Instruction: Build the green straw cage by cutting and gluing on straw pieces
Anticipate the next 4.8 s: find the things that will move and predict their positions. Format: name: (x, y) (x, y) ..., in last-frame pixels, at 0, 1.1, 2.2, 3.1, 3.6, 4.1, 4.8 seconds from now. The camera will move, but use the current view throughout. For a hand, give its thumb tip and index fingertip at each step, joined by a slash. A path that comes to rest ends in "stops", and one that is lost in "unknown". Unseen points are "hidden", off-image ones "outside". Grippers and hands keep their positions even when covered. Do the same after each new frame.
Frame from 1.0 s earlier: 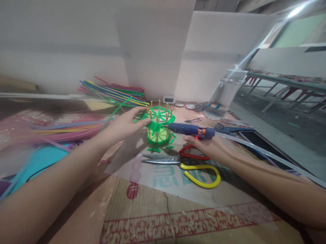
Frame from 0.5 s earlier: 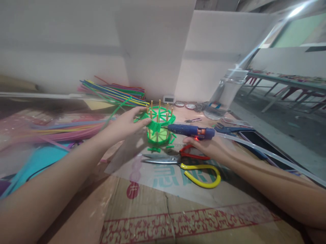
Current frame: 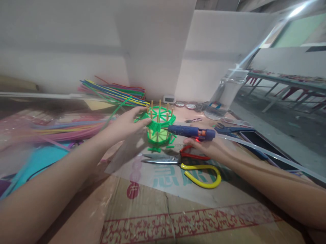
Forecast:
blue hot glue gun: (191, 131) hidden (192, 128) (224, 100) (181, 104) (180, 107) (180, 107)
left hand: (151, 119)/(148, 109) (151, 119)/(148, 109) (152, 119)/(147, 109) (143, 109)/(142, 108) (145, 146)/(149, 150) (147, 147)/(146, 152) (162, 139)/(163, 142)

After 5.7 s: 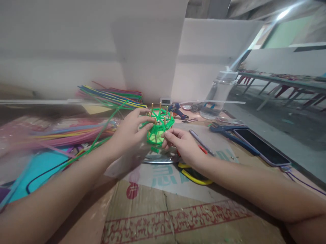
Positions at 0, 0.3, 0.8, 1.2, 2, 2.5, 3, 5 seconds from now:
scissors with red and yellow handles: (179, 161) (179, 161) (179, 161) (179, 161) (179, 161) (179, 161) (179, 161) (195, 142)
right hand: (162, 132)/(164, 140) (162, 133)/(163, 140) (160, 134)/(163, 142) (163, 132)/(165, 144) (165, 134)/(162, 125) (167, 135)/(165, 128) (177, 136)/(178, 137) (196, 155)/(194, 143)

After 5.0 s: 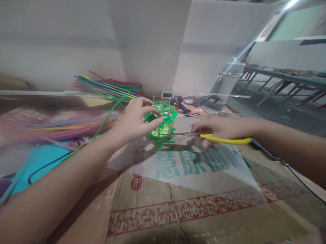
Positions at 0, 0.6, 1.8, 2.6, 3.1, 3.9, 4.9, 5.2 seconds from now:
scissors with red and yellow handles: (201, 136) (189, 153) (186, 153) (186, 153) (186, 153) (186, 153) (188, 151) (189, 149)
left hand: (161, 121)/(160, 118) (161, 106)/(161, 103) (161, 128)/(162, 121) (163, 127)/(163, 121) (153, 109)/(149, 101) (151, 115)/(150, 104) (158, 117)/(158, 105) (154, 117)/(157, 114)
right hand: (201, 148)/(198, 137) (183, 140)/(179, 141) (169, 121)/(168, 132) (168, 120)/(169, 131) (168, 125)/(168, 134) (170, 120)/(170, 131) (199, 161)/(183, 147) (199, 150)/(183, 146)

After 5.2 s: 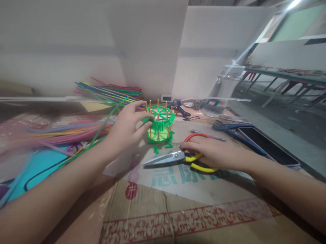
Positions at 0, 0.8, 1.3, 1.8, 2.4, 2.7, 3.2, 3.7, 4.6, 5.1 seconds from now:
scissors with red and yellow handles: (185, 156) (186, 155) (186, 155) (183, 156) (199, 147) hidden hidden hidden (188, 142) (193, 151)
left hand: (150, 122)/(153, 119) (148, 122)/(154, 120) (159, 137)/(162, 122) (157, 134)/(161, 126) (153, 129)/(160, 124) (153, 130)/(159, 125) (149, 131)/(160, 112) (148, 129)/(160, 112) (149, 128)/(161, 113) (149, 134)/(162, 111)

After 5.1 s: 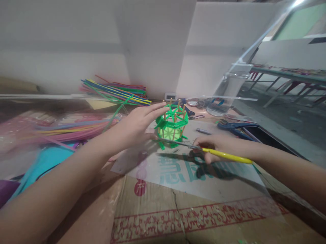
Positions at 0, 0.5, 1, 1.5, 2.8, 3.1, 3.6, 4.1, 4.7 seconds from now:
scissors with red and yellow handles: (201, 149) (194, 156) (199, 157) stops
short green straw piece: hidden hidden hidden hidden hidden (182, 136) (177, 139) (183, 129) (180, 123)
left hand: (157, 132)/(171, 109) (160, 123)/(162, 116) (164, 124)/(159, 119) (164, 124)/(159, 119) (167, 146)/(165, 143) (176, 143)/(173, 149) (178, 144)/(175, 150) (171, 147)/(160, 155) (165, 130)/(167, 119)
right hand: (199, 164)/(196, 156) (197, 148)/(189, 145) (174, 134)/(172, 121) (170, 131)/(171, 123) (178, 144)/(177, 145) (179, 136)/(180, 135) (175, 142)/(178, 140) (184, 132)/(182, 126) (178, 123)/(180, 129)

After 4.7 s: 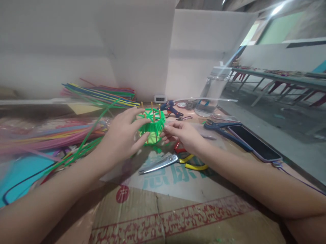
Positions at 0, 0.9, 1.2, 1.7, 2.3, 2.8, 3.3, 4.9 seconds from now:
short green straw piece: (163, 125) (162, 129) (161, 129) (169, 130) (179, 144) (182, 158) (180, 157) (177, 160)
left hand: (148, 133)/(151, 122) (144, 133)/(150, 124) (144, 132)/(150, 124) (140, 127)/(147, 117) (156, 153)/(159, 154) (156, 155)/(157, 148) (159, 156)/(155, 161) (155, 163)/(154, 162)
right hand: (160, 126)/(164, 131) (159, 127)/(161, 135) (158, 128)/(160, 134) (169, 135)/(172, 138) (182, 147)/(183, 149) (186, 161)/(185, 163) (184, 161)/(185, 163) (182, 161)/(182, 164)

